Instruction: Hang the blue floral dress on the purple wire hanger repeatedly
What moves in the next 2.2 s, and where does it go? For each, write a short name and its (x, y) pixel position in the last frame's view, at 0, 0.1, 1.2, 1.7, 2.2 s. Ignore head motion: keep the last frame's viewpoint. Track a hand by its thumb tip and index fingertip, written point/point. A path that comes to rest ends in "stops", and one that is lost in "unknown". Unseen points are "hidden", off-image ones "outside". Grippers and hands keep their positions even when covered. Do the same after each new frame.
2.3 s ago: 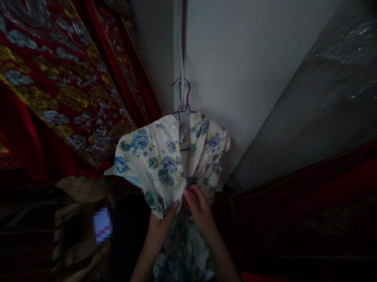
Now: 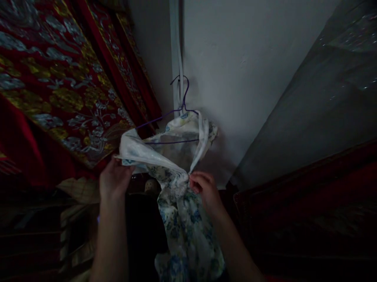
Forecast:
blue floral dress: (181, 192) (181, 194) (190, 226) (181, 196) (182, 201)
left hand: (116, 154)/(119, 158) (128, 165)/(131, 169) (172, 189)/(194, 174) (148, 180)/(151, 173) (138, 172)/(147, 171)
right hand: (190, 175)/(193, 187) (190, 182)/(193, 194) (183, 192)/(184, 203) (201, 138)/(194, 130) (206, 144)/(204, 149)

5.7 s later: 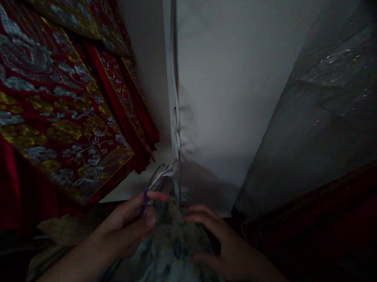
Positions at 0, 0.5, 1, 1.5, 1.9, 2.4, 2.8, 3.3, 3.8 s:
blue floral dress: (171, 239) (155, 239) (167, 205) (181, 214) (182, 219) (183, 223) (183, 223) (182, 220) (181, 228)
purple wire hanger: (147, 196) (125, 204) (163, 115) (174, 141) stops
left hand: (157, 213)/(164, 200) (127, 200)/(130, 215) (147, 192)/(151, 176) (184, 217)/(185, 221) (184, 232)/(190, 221) (179, 234)/(165, 212) (180, 234)/(172, 221) (186, 231)/(183, 223) (177, 162)/(178, 151)
right hand: (190, 255)/(181, 217) (201, 171)/(196, 164) (224, 121)/(226, 132) (240, 150)/(242, 150) (186, 227)/(185, 233) (181, 230)/(185, 239) (184, 229)/(185, 236) (185, 161)/(188, 170) (181, 154)/(181, 163)

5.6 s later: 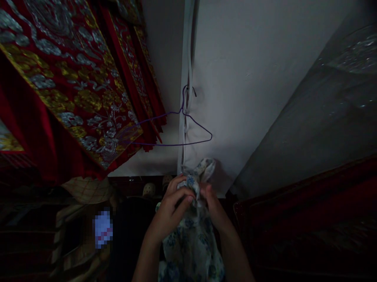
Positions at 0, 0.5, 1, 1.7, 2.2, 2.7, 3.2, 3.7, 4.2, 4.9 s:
blue floral dress: (190, 223) (187, 206) (182, 205) (184, 201) (198, 181) (190, 180) (192, 183) (147, 225) (188, 187) (182, 194)
purple wire hanger: (180, 127) (180, 127) (180, 127) (180, 127) (180, 127) (184, 112) (146, 119) (136, 146) (206, 112) (196, 119)
left hand: (190, 195)/(194, 199) (158, 189)/(159, 188) (144, 177)/(141, 179) (156, 128)/(165, 121) (153, 119)/(153, 122) (150, 119)/(150, 129) (153, 119)/(153, 120) (156, 109)/(176, 132) unknown
right hand: (202, 185)/(187, 188) (203, 165)/(198, 155) (201, 151)/(199, 153) (210, 152)/(211, 130) unknown

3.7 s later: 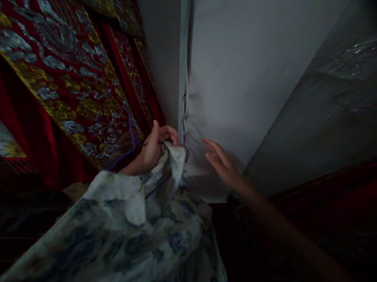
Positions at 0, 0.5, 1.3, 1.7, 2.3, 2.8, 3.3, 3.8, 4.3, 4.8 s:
blue floral dress: (144, 231) (187, 192) (181, 200) (179, 196) (177, 196) (182, 195) (189, 194) (191, 201) (181, 204) (187, 233)
purple wire hanger: (134, 153) (203, 118) (193, 125) stops
right hand: (207, 156)/(201, 145) (247, 138)/(240, 145) (214, 194)/(207, 198) (189, 194)/(188, 206) (181, 198)/(184, 209) (184, 206)/(185, 213) (205, 148)/(203, 154) (198, 148)/(197, 154) (189, 196)/(190, 202) (197, 191)/(189, 191)

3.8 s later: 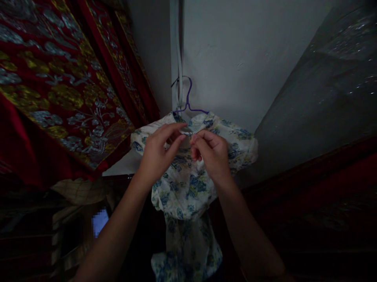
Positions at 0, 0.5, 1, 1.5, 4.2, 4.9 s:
blue floral dress: (187, 192) (178, 195) (185, 221) (181, 226) (186, 180) (194, 168)
purple wire hanger: (188, 110) (188, 110) (188, 110) (188, 110) (188, 110) (193, 93)
left hand: (184, 139)/(186, 131) (114, 148)/(115, 154) (153, 181)/(158, 184) (163, 185)/(172, 186) (133, 142)/(137, 140) (133, 127)/(136, 127)
right hand: (193, 137)/(192, 144) (186, 186)/(187, 192) (193, 181)/(186, 182) (173, 203)/(166, 195) (242, 133)/(230, 131) (251, 118)/(245, 118)

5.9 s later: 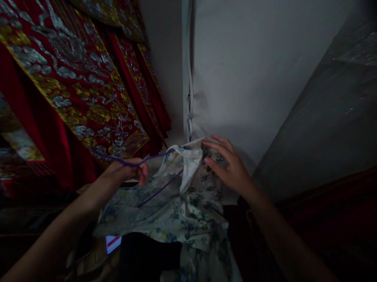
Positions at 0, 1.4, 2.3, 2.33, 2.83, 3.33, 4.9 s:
blue floral dress: (180, 211) (194, 200) (195, 199) (196, 199) (195, 194) (198, 196) (186, 210)
purple wire hanger: (141, 168) (188, 124) stops
left hand: (140, 170)/(146, 178) (192, 201)/(191, 203) (188, 206)/(186, 205) (189, 206)/(187, 207) (190, 181)/(188, 183) (203, 139)/(200, 142) (147, 151)/(150, 147)
right hand: (206, 158)/(205, 142) (239, 183)/(241, 180) (193, 206)/(194, 209) (193, 206)/(194, 209) (193, 204)/(195, 211) (204, 186)/(205, 183) (208, 197)/(205, 193)

